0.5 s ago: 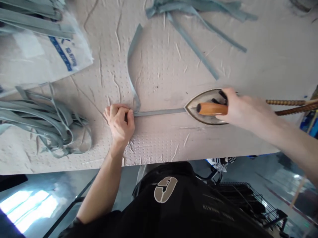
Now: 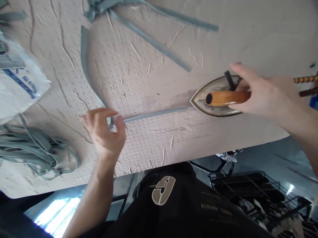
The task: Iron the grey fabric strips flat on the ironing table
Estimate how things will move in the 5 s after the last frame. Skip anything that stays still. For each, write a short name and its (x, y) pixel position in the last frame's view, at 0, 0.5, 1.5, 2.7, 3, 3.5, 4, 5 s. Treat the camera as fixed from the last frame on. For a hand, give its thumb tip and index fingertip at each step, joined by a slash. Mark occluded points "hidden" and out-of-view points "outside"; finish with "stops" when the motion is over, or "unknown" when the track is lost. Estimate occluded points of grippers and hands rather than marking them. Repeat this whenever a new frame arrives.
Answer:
steam iron with wooden handle: (221, 97) (225, 92) (166, 113) (140, 116) (139, 115) (139, 115) (129, 115) (104, 117)
grey fabric strip: (114, 121) (116, 122) (91, 103) (79, 121) (76, 121) (76, 119) (76, 119) (78, 122)
left hand: (123, 117)/(123, 113) (175, 109)/(175, 93) (129, 116)/(122, 100) (110, 124)/(115, 121) (108, 121)/(114, 122) (105, 122)/(111, 124) (102, 123)/(106, 121) (101, 127)/(102, 121)
right hand: (227, 100)/(233, 68) (224, 97)/(248, 55) (164, 120)/(172, 78) (134, 124)/(141, 77) (135, 125)/(141, 77) (129, 127)/(139, 78) (126, 122)/(125, 78) (96, 115)/(98, 73)

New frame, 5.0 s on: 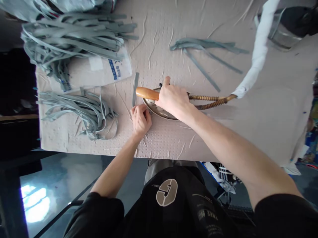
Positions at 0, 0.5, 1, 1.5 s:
steam iron with wooden handle: (158, 102) (215, 118) (269, 121) (273, 113)
grey fabric strip: (134, 102) (150, 111) (185, 111) (236, 37)
left hand: (146, 111)/(147, 107) (146, 111)/(148, 108) (178, 104)/(180, 105) (227, 20)/(224, 25)
right hand: (157, 99)/(168, 76) (220, 116)/(220, 104) (278, 117)/(273, 111) (280, 111)/(276, 106)

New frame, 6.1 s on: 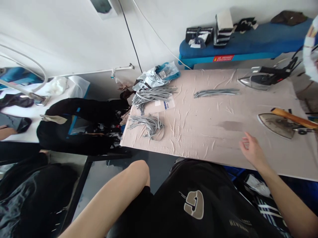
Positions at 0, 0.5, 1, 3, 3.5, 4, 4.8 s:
right hand: (239, 140)/(242, 136) (214, 146)/(204, 139) (204, 153)/(193, 151) (216, 158)/(202, 157) (211, 157)/(200, 156) (205, 153)/(195, 155) (158, 166)/(169, 172)

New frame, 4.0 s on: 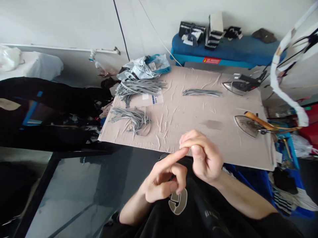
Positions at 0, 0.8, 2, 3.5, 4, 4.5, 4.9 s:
grey fabric strip: hidden hidden (155, 137) (179, 139) (185, 136) (194, 118) (200, 117)
left hand: (178, 190)/(187, 148) (101, 167)/(97, 150) (154, 139)/(159, 132) (180, 137)/(178, 140) (171, 128)/(167, 132) (185, 115)/(184, 116) (198, 121)/(199, 117)
right hand: (191, 148)/(181, 150) (141, 163)/(153, 168) unknown

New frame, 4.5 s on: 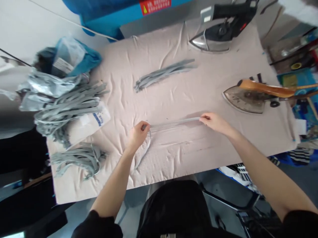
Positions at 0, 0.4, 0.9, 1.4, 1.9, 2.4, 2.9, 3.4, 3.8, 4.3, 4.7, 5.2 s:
steam iron with wooden handle: (246, 97) (246, 97) (246, 97) (246, 97) (246, 97) (234, 106) (220, 115) (214, 116) (205, 118) (198, 119) (187, 122) (177, 126)
grey fabric strip: (164, 125) (171, 120) (165, 122) (165, 122) (164, 122) (165, 123) (163, 123) (161, 123) (159, 124) (158, 126) (155, 130) (158, 135)
left hand: (149, 127)/(149, 128) (170, 127)/(171, 120) (192, 129)/(195, 118) (194, 130)/(197, 119) (195, 131)/(199, 119) (196, 131)/(199, 119) (195, 131)/(197, 120) (188, 132)/(190, 122) (178, 135)/(182, 125) (170, 136)/(175, 128) (162, 137)/(167, 131) (157, 136)/(159, 134)
right hand: (198, 119)/(202, 123) (199, 127)/(195, 119) (201, 132)/(196, 121) (205, 130)/(198, 122) (225, 108)/(222, 99) (232, 105)/(249, 82) (225, 115)/(228, 96) (219, 119)/(222, 95) (209, 119)/(210, 97) (198, 122)/(200, 100) (186, 125)/(188, 102) (177, 129)/(176, 106)

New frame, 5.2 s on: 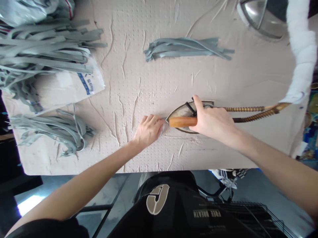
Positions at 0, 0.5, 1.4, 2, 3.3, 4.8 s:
steam iron with wooden handle: (188, 119) (187, 119) (176, 120) (186, 119) (249, 114) (193, 117)
grey fabric strip: (162, 124) (160, 129) (158, 128) (157, 122) (161, 120) (157, 120)
left hand: (162, 125)/(163, 123) (159, 121)/(160, 123) (153, 127)/(155, 128) (151, 125)/(154, 128) (145, 123)/(151, 119) (160, 134)/(163, 120)
right hand: (189, 123)/(196, 95) (187, 124)/(200, 94) (181, 123)/(188, 96) (191, 122)/(198, 99) (258, 118)/(262, 99) (192, 122)/(201, 95)

